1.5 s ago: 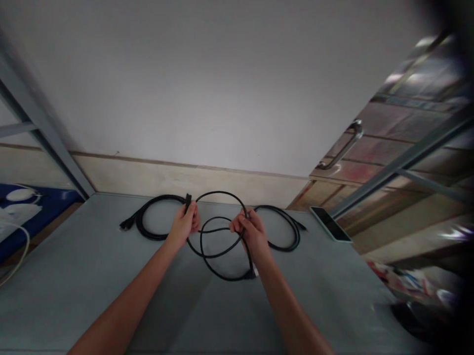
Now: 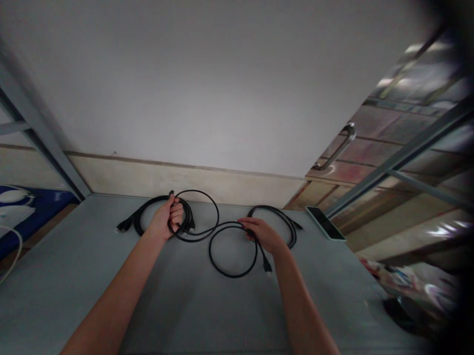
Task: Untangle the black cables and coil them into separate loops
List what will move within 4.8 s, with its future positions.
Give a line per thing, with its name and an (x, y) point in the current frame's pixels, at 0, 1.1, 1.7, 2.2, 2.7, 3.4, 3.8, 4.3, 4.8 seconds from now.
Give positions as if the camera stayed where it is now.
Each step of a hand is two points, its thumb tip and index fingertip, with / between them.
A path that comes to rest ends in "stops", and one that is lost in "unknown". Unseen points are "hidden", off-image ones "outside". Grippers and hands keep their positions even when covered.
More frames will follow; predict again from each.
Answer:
black HDMI cable: (218, 231) (225, 256) (227, 257) (227, 251) (220, 267) (230, 242) (232, 238) (233, 228) (229, 247)
left hand: (175, 195)/(175, 202) (211, 216)/(213, 227) (219, 223)/(217, 235) (204, 209)/(209, 206) (211, 217)/(213, 218) (222, 244)/(220, 232) (211, 239)/(217, 235) (198, 214)/(200, 210) (223, 229)/(214, 206)
right hand: (243, 223)/(239, 221) (227, 225)/(219, 217) (232, 227)/(230, 219) (247, 211)/(247, 210) (232, 226)/(236, 235) (263, 208)/(258, 213) (269, 206)/(263, 212) (273, 206)/(267, 211) (247, 219)/(242, 223)

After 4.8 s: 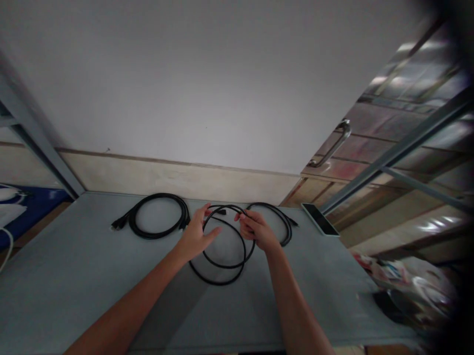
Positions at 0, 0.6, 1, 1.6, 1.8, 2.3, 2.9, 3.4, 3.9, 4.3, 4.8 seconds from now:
black HDMI cable: (224, 244) (218, 243) (212, 250) (223, 246) (239, 244) (232, 225) (234, 228) (216, 222) (218, 247) (215, 254) (217, 248)
left hand: (218, 226)/(209, 203) (203, 211)/(202, 208) unknown
right hand: (242, 216)/(237, 220) (242, 209)/(242, 200) (233, 214)/(229, 215) (259, 203)/(253, 207) (268, 203)/(261, 206) (261, 204)/(254, 213) (266, 206)/(257, 214) (233, 212)/(232, 214) (237, 209)/(236, 202) (236, 210)/(232, 218) (249, 205)/(247, 218)

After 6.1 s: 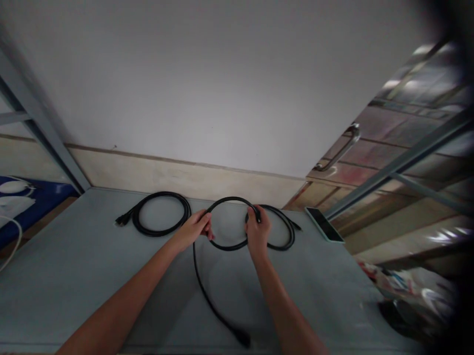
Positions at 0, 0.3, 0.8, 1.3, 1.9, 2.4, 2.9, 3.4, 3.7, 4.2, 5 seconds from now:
black HDMI cable: (225, 242) (214, 236) (222, 233) (230, 218) (210, 216) (220, 221) (219, 215) (217, 216) (213, 212) (174, 208) (165, 211)
left hand: (212, 213)/(210, 222) (206, 209)/(201, 217) (207, 210)/(208, 220) (212, 216)/(213, 222) (193, 203)/(191, 213) (204, 209)/(200, 218) (197, 204)/(194, 210) (195, 204)/(190, 211) (192, 203)/(192, 194) (154, 196)/(159, 192) (149, 198)/(153, 194)
right hand: (249, 209)/(246, 205) (231, 216)/(231, 219) (245, 208)/(240, 214) (257, 207)/(253, 213) (229, 213)/(223, 218) (244, 210)/(244, 211) (246, 210)/(246, 201) (244, 213)/(245, 213) (235, 214)/(235, 202) (200, 208)/(197, 204) (219, 202)/(217, 197)

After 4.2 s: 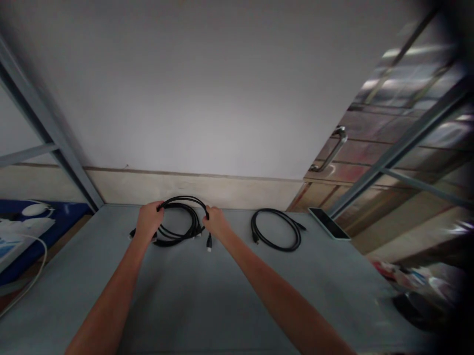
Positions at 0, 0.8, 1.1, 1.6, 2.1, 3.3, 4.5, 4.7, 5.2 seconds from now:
black HDMI cable: (182, 218) (174, 222) (169, 224) stops
black HDMI cable: (276, 230) (276, 230) (276, 229) (251, 236) (248, 234) (251, 230) (253, 237) (254, 232) (255, 225)
left hand: (164, 208)/(168, 204) (159, 210)/(162, 206) (229, 239)/(233, 234) (231, 230)/(232, 216) (228, 227)/(232, 218) (236, 228)/(232, 231) unknown
right hand: (207, 217)/(203, 213) (224, 209)/(221, 204) (266, 217)/(262, 208) (238, 219)/(234, 215) (237, 212)/(238, 216) (244, 206)/(247, 216) (243, 209)/(246, 220) (246, 208)/(248, 219) (262, 203)/(262, 213)

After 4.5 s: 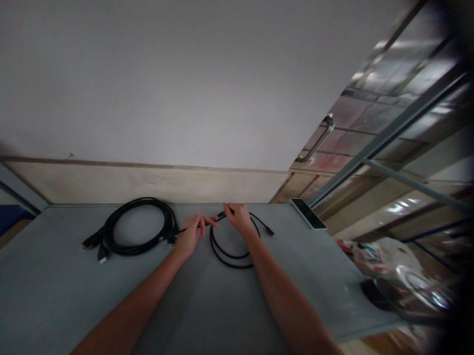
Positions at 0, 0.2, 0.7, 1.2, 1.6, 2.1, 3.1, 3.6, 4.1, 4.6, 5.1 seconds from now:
black HDMI cable: (234, 240) (235, 239) (235, 230) (235, 228) (235, 228) (234, 227) (230, 240) (235, 228) (230, 231) (232, 232) (233, 243)
right hand: (225, 204)/(229, 215) (228, 202)/(231, 214) (245, 196)/(245, 206) (249, 196)/(249, 206) (254, 194)/(253, 205) (248, 195)/(248, 204) (229, 210)/(230, 213) (255, 200)/(251, 197) (239, 202)/(235, 197) (241, 209)/(234, 205) (238, 214)/(230, 211)

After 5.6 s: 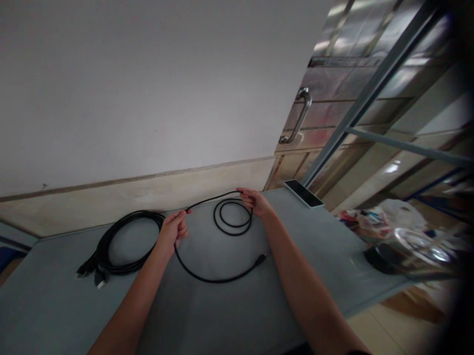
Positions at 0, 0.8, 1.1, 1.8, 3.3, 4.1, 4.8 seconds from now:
black HDMI cable: (224, 230) (226, 248) (225, 253) (224, 241) (228, 251) (226, 248) (223, 234)
left hand: (188, 212)/(191, 213) (203, 221)/(205, 215) (200, 219)/(203, 214) (180, 212)/(182, 208) (195, 218)/(195, 209) (177, 212)/(179, 207) (185, 214)/(183, 204)
right hand: (245, 194)/(238, 190) (225, 208)/(218, 207) (219, 212)/(212, 210) (231, 193)/(227, 191) (223, 211)/(217, 210) (223, 204)/(223, 205) (227, 196)/(223, 196)

